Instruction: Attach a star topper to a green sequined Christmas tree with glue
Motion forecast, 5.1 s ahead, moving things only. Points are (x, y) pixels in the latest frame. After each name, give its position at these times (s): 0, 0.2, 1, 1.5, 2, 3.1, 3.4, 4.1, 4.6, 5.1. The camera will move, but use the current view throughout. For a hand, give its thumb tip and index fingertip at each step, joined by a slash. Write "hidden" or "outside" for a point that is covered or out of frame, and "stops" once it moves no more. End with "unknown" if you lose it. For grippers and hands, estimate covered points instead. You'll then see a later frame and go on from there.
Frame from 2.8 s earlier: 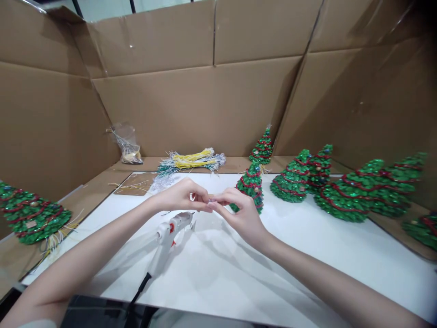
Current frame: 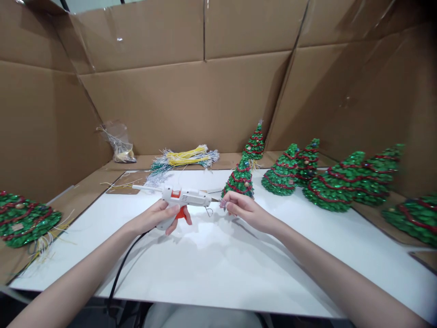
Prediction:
small clear star topper: (223, 204) (222, 212) (222, 209) (223, 209) (223, 207) (221, 212) (220, 215) (221, 211) stops
white hot glue gun: (180, 200) (179, 205) (176, 207) (180, 206) (182, 205) (178, 207) stops
left hand: (181, 206)/(190, 216) (184, 218)/(187, 226) (185, 221)/(188, 230) (186, 220)/(189, 230) (190, 215)/(193, 228) (182, 218)/(187, 230) (183, 221)/(187, 233) (184, 222)/(191, 229) (185, 221)/(189, 232) (186, 224)/(184, 236)
right hand: (225, 202)/(223, 208) (222, 208)/(223, 214) (226, 207)/(221, 213) (225, 206)/(221, 212) (224, 203)/(223, 212) (221, 208)/(219, 215) (221, 210)/(221, 219) (223, 209)/(221, 216) stops

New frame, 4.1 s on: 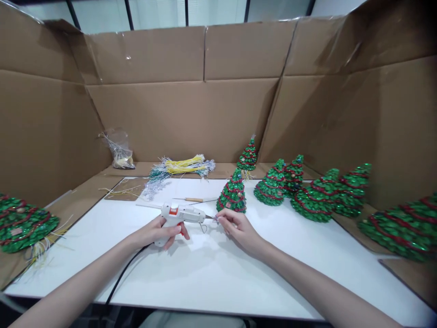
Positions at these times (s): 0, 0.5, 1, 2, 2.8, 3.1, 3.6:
left hand: (183, 229)/(188, 236) (184, 227)/(186, 238) (184, 230)/(182, 242) (184, 231)/(179, 242) stops

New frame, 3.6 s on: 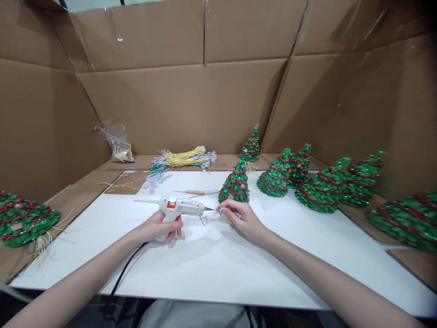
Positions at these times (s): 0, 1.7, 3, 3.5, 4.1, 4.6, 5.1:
small clear star topper: (220, 210) (224, 204) (222, 195) (222, 196) (220, 198) stops
white hot glue gun: (175, 209) (184, 218) stops
thin dark LED wire: (192, 197) (192, 197) (178, 180) (163, 176) (182, 184) (178, 180) (178, 179)
left hand: (184, 223)/(179, 234) (169, 228)/(181, 211) (173, 178)/(173, 181) (164, 171)/(166, 176) (177, 181)/(176, 187) (171, 177)/(172, 182) (171, 177)/(172, 181)
right hand: (221, 208)/(218, 213) (227, 201)/(224, 205) (227, 195)/(224, 198) (227, 194)/(223, 198) (224, 197)/(221, 202) stops

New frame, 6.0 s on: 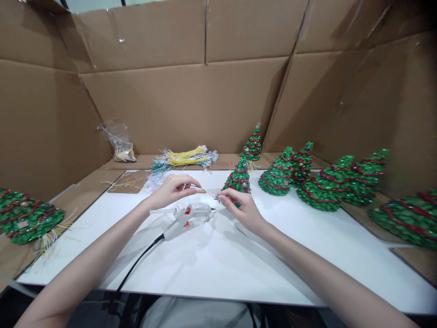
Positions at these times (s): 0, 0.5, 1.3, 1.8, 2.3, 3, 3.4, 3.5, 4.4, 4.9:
small clear star topper: (218, 197) (215, 200) (206, 173) (209, 191) stops
thin dark LED wire: (183, 185) (185, 188) (180, 170) (182, 187) (181, 187) (182, 186) (182, 186) (182, 186) (176, 184) (175, 184)
left hand: (198, 189)/(201, 189) (205, 195)/(203, 199) (202, 176)/(196, 181) (204, 190)/(198, 196) (202, 189)/(199, 192) (205, 189)/(200, 192) (204, 189)/(202, 191) (204, 190)/(202, 191) (204, 190)/(201, 192) (203, 192)/(200, 194)
right hand: (221, 197)/(218, 202) (218, 199)/(216, 205) (210, 174)/(210, 181) (211, 189)/(210, 196) (213, 190)/(211, 197) (214, 190)/(212, 198) (215, 190)/(212, 197) (215, 190)/(213, 197) (214, 191)/(212, 198) (213, 193)/(210, 199)

